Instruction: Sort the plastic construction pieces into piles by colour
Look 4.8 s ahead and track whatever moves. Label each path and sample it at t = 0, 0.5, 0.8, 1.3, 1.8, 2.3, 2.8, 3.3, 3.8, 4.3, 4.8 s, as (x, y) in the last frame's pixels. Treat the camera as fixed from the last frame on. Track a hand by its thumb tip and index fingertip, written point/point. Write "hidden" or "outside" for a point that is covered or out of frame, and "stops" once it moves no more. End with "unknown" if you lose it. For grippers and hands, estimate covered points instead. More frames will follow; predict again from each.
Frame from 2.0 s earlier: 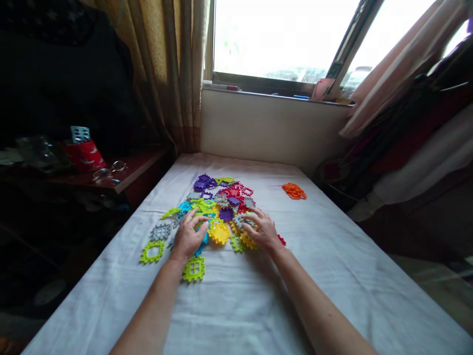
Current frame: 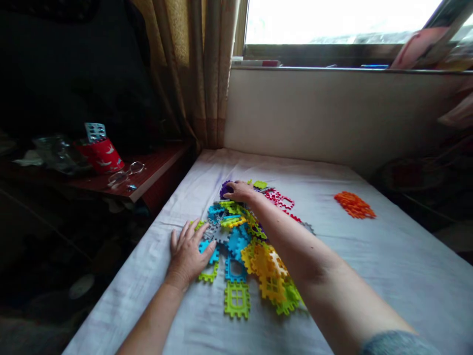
heap of mixed-colour construction pieces: (248, 242) (256, 251) (256, 257) (253, 255) (255, 236) (260, 237) stops
yellow lattice piece: hidden hidden hidden hidden hidden (290, 250) (290, 250) (290, 250) (290, 250) (294, 269) (298, 274)
left hand: (209, 241)/(208, 225) (207, 235)/(204, 222) (207, 231)/(195, 219) (240, 311)/(235, 248) (246, 256)/(241, 232) (256, 293)/(254, 279) (231, 268)/(231, 250) (232, 266)/(233, 244) (256, 288)/(257, 267) (248, 282)/(247, 275) (247, 283)/(251, 270)
right hand: (224, 195)/(226, 185) (257, 236)/(248, 224) (268, 256)/(260, 242) (274, 284)/(277, 244) (286, 236)/(285, 219) (295, 282)/(285, 263) (293, 290)/(282, 283) (297, 283)/(285, 274) (290, 275)/(287, 256) (295, 278)/(292, 272) (288, 276)/(289, 262)

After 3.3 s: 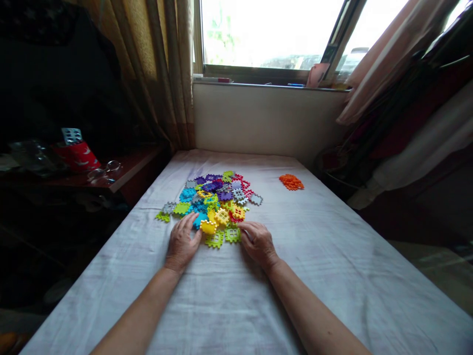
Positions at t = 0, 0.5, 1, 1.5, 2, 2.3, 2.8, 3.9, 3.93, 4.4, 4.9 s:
yellow lattice piece: (237, 212) (237, 212) (238, 220) (243, 224) (246, 225) (275, 220) (279, 222) stops
yellow lattice piece: (222, 216) (222, 216) (222, 216) (222, 216) (222, 216) (222, 216) (222, 216) (279, 215) (279, 215) (275, 220) (279, 219)
left hand: (197, 228)/(199, 214) (215, 239)/(217, 227) (208, 234)/(209, 233) (208, 236)/(212, 229) (207, 236)/(212, 231) (205, 236)/(210, 232) (193, 227)/(196, 224) (185, 225)/(188, 222) (185, 225)/(188, 222) (196, 238)/(190, 224) (199, 243)/(196, 227)
right hand: (242, 231)/(235, 227) (240, 229)/(238, 218) (241, 229)/(241, 226) (239, 230)/(240, 221) (244, 228)/(245, 224) (271, 222)/(274, 220) (250, 224)/(249, 219) (276, 219)/(281, 214) (276, 220)/(281, 215) (267, 220)/(266, 216) (239, 229)/(236, 225)

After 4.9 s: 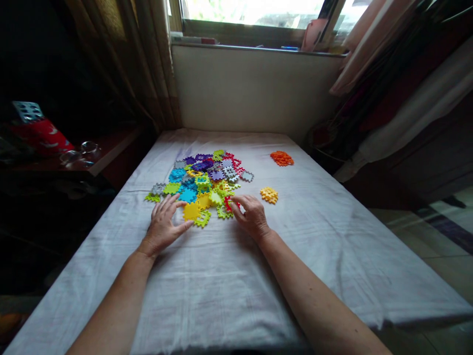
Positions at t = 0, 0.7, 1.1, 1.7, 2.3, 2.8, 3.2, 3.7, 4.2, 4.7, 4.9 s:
solid yellow square piece: (192, 211) (281, 187) (281, 194) (281, 194) (281, 194) (281, 194) hidden hidden hidden hidden hidden
solid yellow square piece: (204, 201) (204, 201) (204, 201) (202, 201) (234, 188) (279, 193) stops
yellow window piece: hidden hidden hidden hidden hidden hidden hidden (212, 186) (215, 186) (244, 187) (264, 195)
left hand: (192, 220)/(187, 206) (196, 216)/(194, 199) (192, 213)/(192, 202) (189, 210)/(190, 206) (185, 209)/(187, 205) (191, 206)/(192, 200) (232, 193)/(230, 182) (201, 206)/(196, 197) (213, 192)/(214, 181) (241, 189)/(242, 190) (262, 192)/(262, 190)
right hand: (230, 204)/(227, 201) (285, 187)/(284, 184) (290, 193)/(289, 189) (205, 207)/(202, 201) (237, 187)/(236, 179) (285, 186)/(284, 183) (285, 187)/(282, 184) (283, 188)/(279, 185) (293, 188)/(287, 184) (296, 186)/(291, 182) (297, 186)/(292, 182)

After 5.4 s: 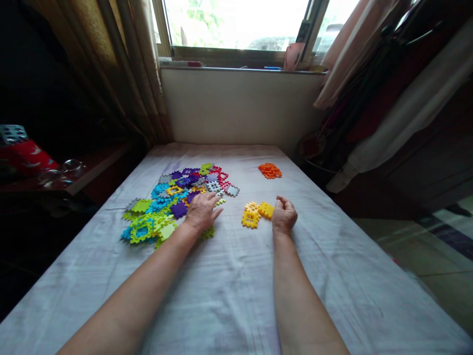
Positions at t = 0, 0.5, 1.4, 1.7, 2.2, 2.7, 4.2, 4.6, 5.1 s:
yellow frame piece: (174, 190) (174, 190) (184, 194) (249, 206) (258, 221) (258, 221) (258, 221) (258, 221) hidden
yellow frame piece: hidden hidden hidden (175, 191) (175, 191) (175, 191) hidden (177, 188) (253, 213)
left hand: (221, 210)/(220, 200) (187, 218)/(183, 219) (194, 197)/(193, 199) (238, 203)/(241, 205) (234, 211)/(234, 211) (185, 207)/(186, 206) (187, 195)/(187, 189) (176, 195)/(177, 195) (253, 213)/(253, 211)

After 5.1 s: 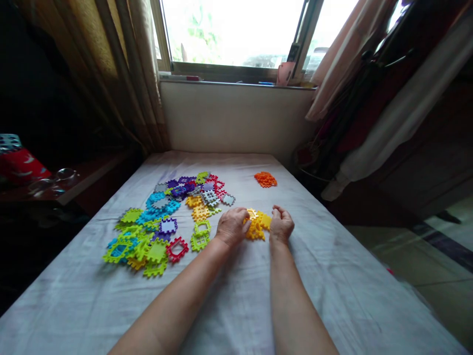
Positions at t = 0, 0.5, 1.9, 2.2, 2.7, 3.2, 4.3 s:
solid yellow square piece: hidden hidden hidden hidden (188, 203) (244, 211) (246, 214)
left hand: (248, 223)/(249, 220) (209, 209)/(212, 206) (192, 199)/(194, 197) (189, 199)/(191, 196) (187, 199)/(187, 201) (235, 203)/(237, 204) (205, 213)/(202, 205)

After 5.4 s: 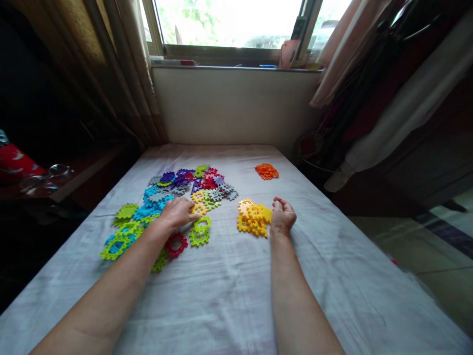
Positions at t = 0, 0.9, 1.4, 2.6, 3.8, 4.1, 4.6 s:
yellow lattice piece: (198, 209) (245, 207) stops
yellow frame piece: (180, 207) (180, 207) (184, 208) (255, 211) stops
yellow lattice piece: (198, 197) (198, 197) (198, 197) (199, 200) (252, 210) stops
left hand: (198, 216)/(193, 212) (238, 202)/(237, 199) (187, 213)/(181, 206) (200, 204)/(198, 200) (218, 201)/(215, 190) (211, 213)/(212, 205) (219, 210)/(216, 199)

